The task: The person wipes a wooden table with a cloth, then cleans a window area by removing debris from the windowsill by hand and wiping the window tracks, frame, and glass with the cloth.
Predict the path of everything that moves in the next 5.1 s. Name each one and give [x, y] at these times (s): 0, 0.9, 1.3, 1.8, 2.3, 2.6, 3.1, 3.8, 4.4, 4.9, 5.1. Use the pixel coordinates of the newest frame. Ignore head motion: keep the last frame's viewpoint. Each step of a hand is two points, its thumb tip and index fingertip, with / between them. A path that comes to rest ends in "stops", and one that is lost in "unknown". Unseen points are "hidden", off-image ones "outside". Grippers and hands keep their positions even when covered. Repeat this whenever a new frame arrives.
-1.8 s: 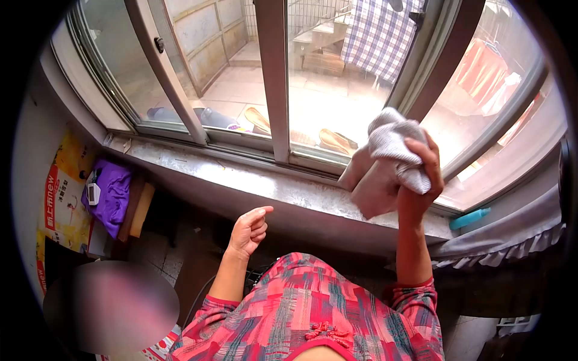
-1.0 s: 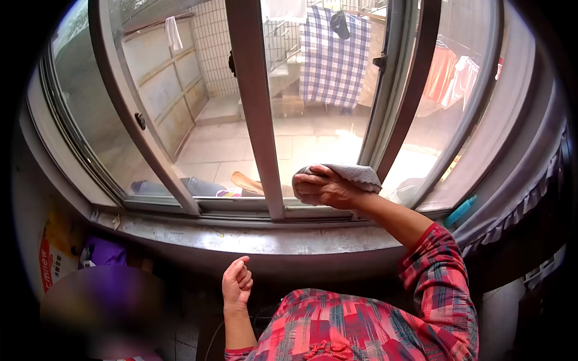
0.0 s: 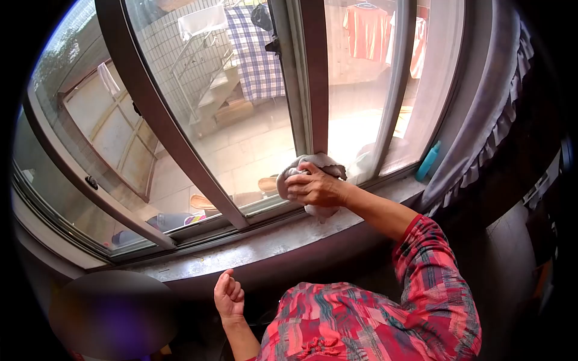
grey cleaning cloth: [309, 183] [334, 181] [291, 215] [261, 233] [295, 227] [171, 240] [74, 192] [118, 226] [141, 241] [84, 227] [149, 214]
left hand: [225, 276]/[231, 271] [251, 259]/[258, 253] [242, 269]/[249, 264] [222, 282]/[227, 278] [219, 284]/[224, 280] [216, 288]/[221, 284] [191, 323]/[192, 319] unknown
right hand: [298, 200]/[293, 199] [332, 183]/[328, 180] [295, 206]/[289, 200] [254, 232]/[242, 227] [302, 220]/[292, 216] [191, 241]/[180, 239] [84, 206]/[67, 196] unknown

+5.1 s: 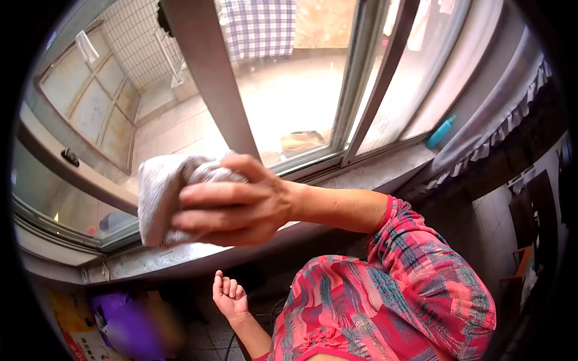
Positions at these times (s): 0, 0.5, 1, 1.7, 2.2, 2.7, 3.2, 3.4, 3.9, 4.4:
grey cleaning cloth: [179, 194] [445, 105] [439, 95] [433, 145] [422, 159] [366, 183] [296, 211] [280, 221] [346, 191] [426, 201]
left hand: [216, 277]/[219, 272] [272, 217]/[279, 211] [336, 200]/[342, 196] [356, 200]/[361, 194] [347, 198]/[352, 192] [300, 224]/[307, 218] [241, 265]/[246, 258] [231, 273]/[235, 267] [248, 252]/[253, 246] [317, 222]/[323, 216]
right hand: [208, 236]/[199, 237] [450, 116]/[457, 105] [438, 100]/[444, 85] [445, 137]/[448, 129] [425, 161]/[425, 149] [366, 191]/[359, 177] [277, 230]/[260, 221] [250, 242]/[235, 233] [349, 196]/[336, 192] [431, 183]/[426, 174]

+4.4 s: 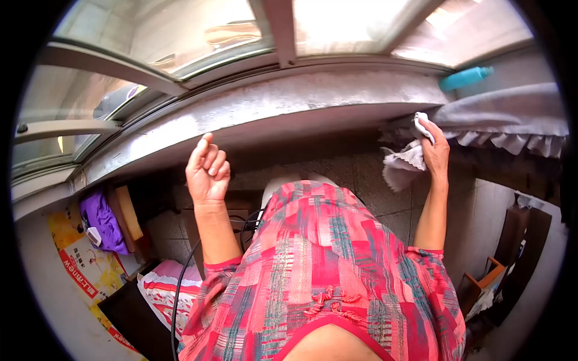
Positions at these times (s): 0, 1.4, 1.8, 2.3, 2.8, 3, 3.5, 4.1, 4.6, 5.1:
grey cleaning cloth: [406, 155] [269, 133] [239, 154] [226, 166] [187, 151] [179, 149] [179, 149] [194, 149] [139, 173] [90, 191]
left hand: [201, 142]/[209, 136] [143, 295]/[138, 292] [139, 244]/[136, 240] [104, 190]/[106, 191] [105, 165]/[105, 170] [103, 166]/[104, 170] [117, 190]/[117, 190] [144, 243]/[147, 241] [102, 217]/[104, 216] [85, 184]/[90, 189]
right hand: [423, 136]/[420, 119] [274, 124]/[264, 120] [246, 138]/[221, 130] [236, 157]/[214, 153] [192, 138]/[177, 134] [185, 138]/[170, 134] [182, 135]/[168, 129] [198, 136]/[180, 133] [141, 159]/[127, 157] [90, 185]/[84, 185]

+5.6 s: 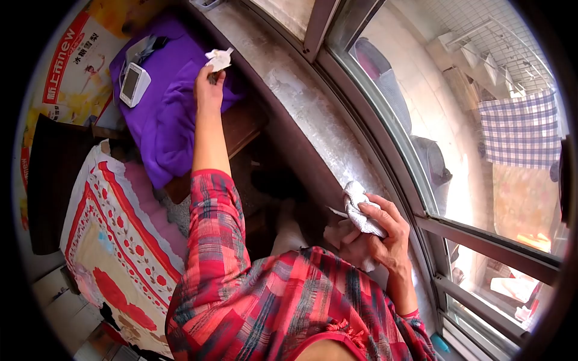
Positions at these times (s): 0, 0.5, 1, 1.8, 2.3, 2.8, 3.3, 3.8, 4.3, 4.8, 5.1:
grey cleaning cloth: [356, 224] [237, 82] [229, 40] [343, 176] [370, 213] [426, 247] [432, 253] [429, 274] [429, 304] [419, 297] [384, 238]
torn beige paper scrap: [219, 60] [190, 124] [190, 126] [192, 124] [284, 98] [287, 84] [286, 141] [340, 250] [361, 234] [349, 259] [301, 278]
thin dark needle-like stick: [377, 215] [377, 215] [377, 215] [377, 215] [377, 215] [377, 215] [377, 215] [377, 215] [368, 216] [356, 238] [298, 256]
left hand: [211, 66]/[212, 64] [183, 111]/[188, 112] [186, 109]/[190, 112] [190, 109]/[193, 109] [289, 74]/[282, 68] [295, 63]/[286, 59] [285, 121]/[281, 132] [349, 228]/[351, 223] [370, 214]/[355, 217] [356, 234]/[351, 233] [299, 250]/[297, 249]
right hand: [375, 232]/[363, 207] [249, 69]/[232, 49] [211, 38]/[211, 21] [330, 199]/[344, 154] [369, 217]/[386, 198] [427, 255]/[441, 246] [428, 259]/[449, 250] [427, 280]/[447, 270] [427, 307]/[442, 298] [420, 300]/[431, 286] [371, 248]/[399, 227]

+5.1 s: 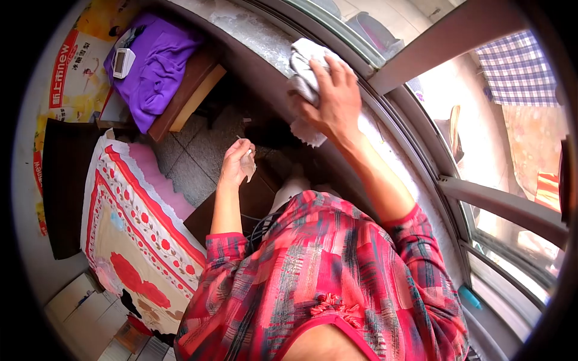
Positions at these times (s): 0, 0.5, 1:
grey cleaning cloth: [309, 83] [291, 83] [378, 158]
torn beige paper scrap: [247, 165] [239, 176] [239, 169]
thin dark needle-like stick: [242, 141] [231, 149] [233, 143]
left hand: [248, 141]/[248, 142] [236, 150]/[237, 152] [236, 143]/[238, 145]
right hand: [303, 102]/[318, 64] [294, 94]/[293, 80] [386, 151]/[389, 127]

